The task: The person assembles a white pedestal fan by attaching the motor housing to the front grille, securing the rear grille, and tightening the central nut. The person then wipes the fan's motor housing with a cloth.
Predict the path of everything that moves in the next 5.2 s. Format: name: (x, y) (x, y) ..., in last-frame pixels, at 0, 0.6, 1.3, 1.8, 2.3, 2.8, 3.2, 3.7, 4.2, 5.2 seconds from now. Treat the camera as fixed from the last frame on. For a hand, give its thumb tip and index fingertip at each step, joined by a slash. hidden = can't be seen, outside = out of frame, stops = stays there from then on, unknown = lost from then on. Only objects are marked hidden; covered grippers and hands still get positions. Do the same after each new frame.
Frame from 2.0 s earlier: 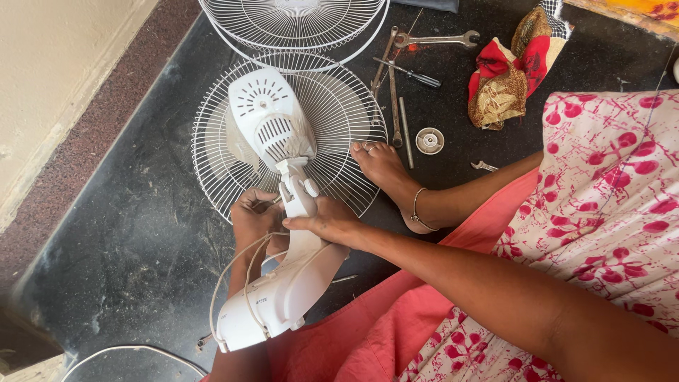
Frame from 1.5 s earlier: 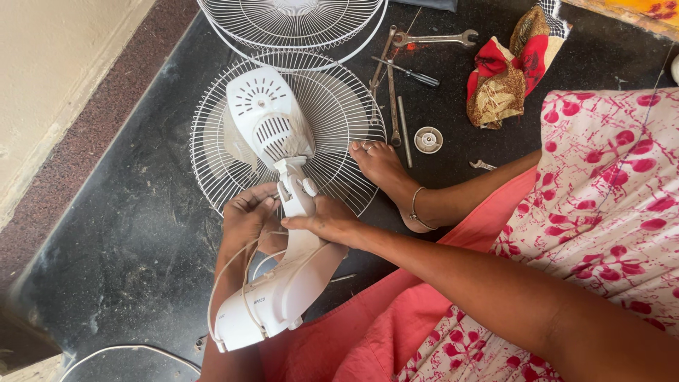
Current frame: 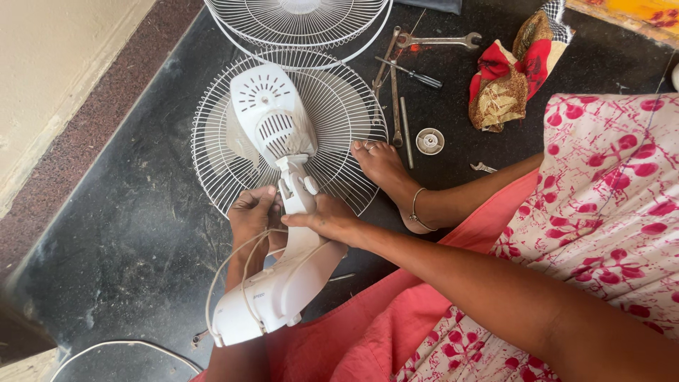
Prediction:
left hand: (272, 189)/(273, 191) (268, 185)/(273, 180) (277, 191)/(281, 201) (281, 195)/(279, 194) (274, 195)/(275, 207) (274, 193)/(278, 200) (274, 196)/(276, 197) (282, 199)/(281, 193) (273, 195)/(277, 203) (274, 191)/(278, 191)
right hand: (287, 222)/(298, 214) (287, 215)/(298, 218) (292, 211)/(295, 225) (297, 210)/(298, 225) (287, 216)/(292, 230) (283, 215)/(288, 220) (285, 215)/(296, 222) stops

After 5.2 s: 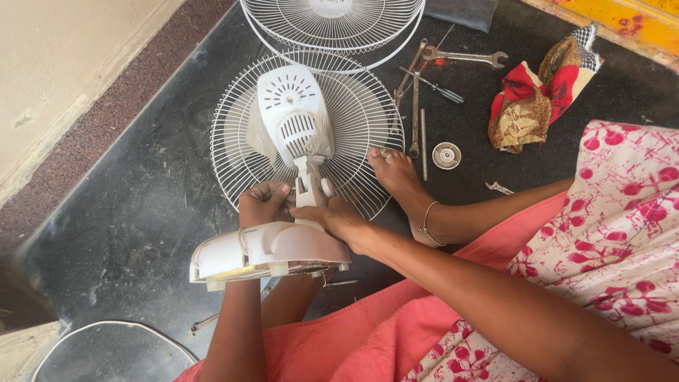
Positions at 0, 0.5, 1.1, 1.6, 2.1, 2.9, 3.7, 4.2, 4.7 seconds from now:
left hand: (288, 186)/(291, 187) (291, 192)/(292, 180) (283, 183)/(288, 185) (292, 193)/(288, 177) (284, 190)/(286, 183) (289, 189)/(285, 183) (286, 181)/(284, 193) (293, 185)/(286, 201) (289, 188)/(282, 189)
right hand: (296, 210)/(306, 217) (296, 211)/(299, 204) (296, 211)/(306, 215) (295, 211)/(305, 215) (296, 211)/(307, 218) (294, 211)/(306, 216) (293, 206)/(303, 217) (293, 213)/(306, 215) (293, 211)/(308, 213)

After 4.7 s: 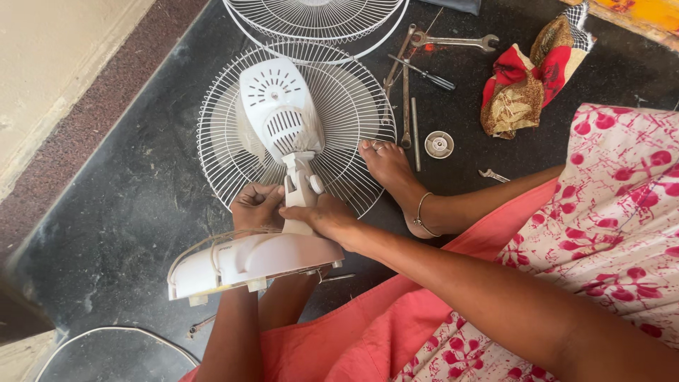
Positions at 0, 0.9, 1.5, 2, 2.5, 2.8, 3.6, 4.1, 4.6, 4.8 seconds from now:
left hand: (280, 189)/(274, 191) (279, 194)/(276, 189) (274, 193)/(275, 185) (275, 190)/(276, 191) (276, 190)/(278, 195) (280, 197)/(278, 193) (274, 191)/(274, 191) (277, 187)/(282, 187) (278, 201)/(269, 176) (273, 184)/(269, 194)
right hand: (285, 213)/(301, 214) (290, 189)/(292, 215) (282, 197)/(306, 214) stops

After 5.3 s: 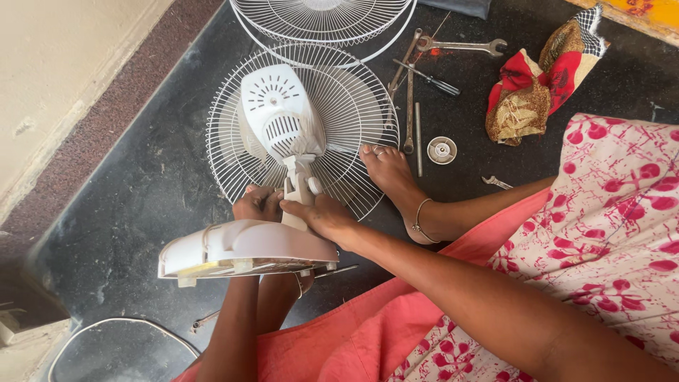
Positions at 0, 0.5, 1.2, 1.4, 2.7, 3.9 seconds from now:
white fan with base and rear grille: (295, 156) (292, 156) (290, 155) (293, 157) (306, 158) (265, 141)
small metal bolt: hidden hidden (275, 193) (277, 192) (292, 178) hidden
left hand: (278, 191)/(275, 189) (274, 190)/(278, 195) (275, 197)/(276, 187) (272, 195)/(274, 192) (95, 215)/(115, 214) (215, 202)/(132, 185)
right hand: (284, 206)/(298, 218) (282, 205)/(299, 219) (283, 205)/(300, 216) (285, 204)/(295, 214) (295, 192)/(319, 173) (250, 164)/(257, 174)

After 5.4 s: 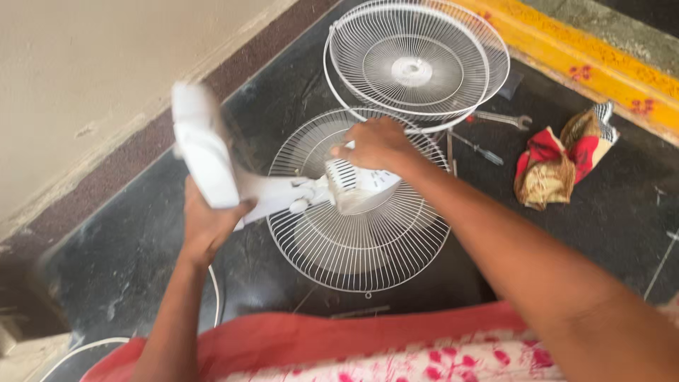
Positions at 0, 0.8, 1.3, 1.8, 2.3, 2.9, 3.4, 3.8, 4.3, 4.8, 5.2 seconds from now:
white fan with base and rear grille: (331, 189) (333, 197) (336, 207) (338, 210) (338, 203) (342, 204) (341, 199) (340, 198) (334, 193) (340, 180) (338, 186)
small metal bolt: hidden hidden (311, 183) (315, 190) (312, 192) (322, 198) (320, 196) (322, 192) (311, 196) hidden hidden
left hand: (255, 201)/(211, 162) (254, 211)/(232, 180) (251, 244)/(239, 224) (209, 232)/(228, 224) (214, 228)/(236, 222) (270, 241)/(252, 203) (272, 240)/(263, 225) (275, 231)/(262, 218) (276, 210)/(255, 182) (306, 204)/(259, 155) (270, 225)/(261, 159)
right hand: (332, 152)/(347, 143) (319, 168)/(312, 159) (301, 179)/(302, 182) (313, 192)/(314, 190) (303, 194)/(325, 192) (314, 205)/(310, 202) (310, 200)/(315, 199) (312, 195)/(314, 196) (304, 198)/(304, 201) (301, 196)/(298, 197) (303, 185)/(297, 185)

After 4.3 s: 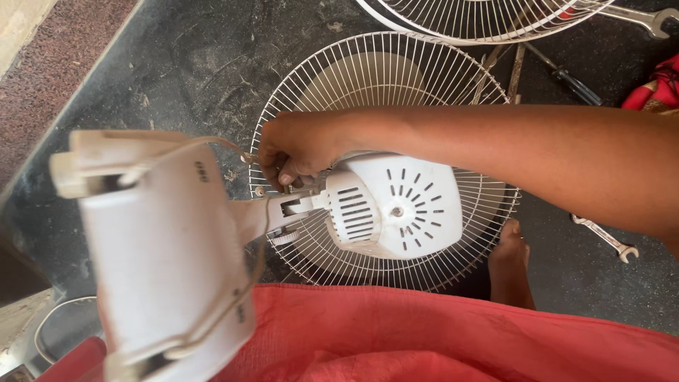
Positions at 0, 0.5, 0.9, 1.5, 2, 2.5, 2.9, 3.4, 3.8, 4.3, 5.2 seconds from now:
white fan with base and rear grille: (325, 201) (330, 206) (331, 197) (330, 190) (335, 200) (330, 230) (348, 243) (353, 235) (356, 207) (350, 238) (338, 229)
small metal bolt: (290, 188) hidden hidden hidden hidden hidden hidden (347, 260) hidden hidden hidden
left hand: (217, 244)/(168, 201) (264, 255)/(131, 186) (202, 287)/(159, 170) (201, 270)/(166, 166) (186, 286)/(142, 176) (210, 285)/(174, 177) (235, 277)/(180, 179) (241, 280)/(183, 179) (153, 226)/(158, 181) (134, 292)/(223, 214) (116, 342)/(227, 217)
right hand: (281, 186)/(281, 190) (277, 178)/(273, 176) (280, 159)/(271, 155) (269, 163)/(278, 166) (287, 152)/(290, 148) (276, 147)/(270, 138) (313, 129)/(305, 105) (341, 252)/(332, 245) (354, 156)/(363, 129) (251, 129)/(240, 93) (245, 140)/(236, 110)

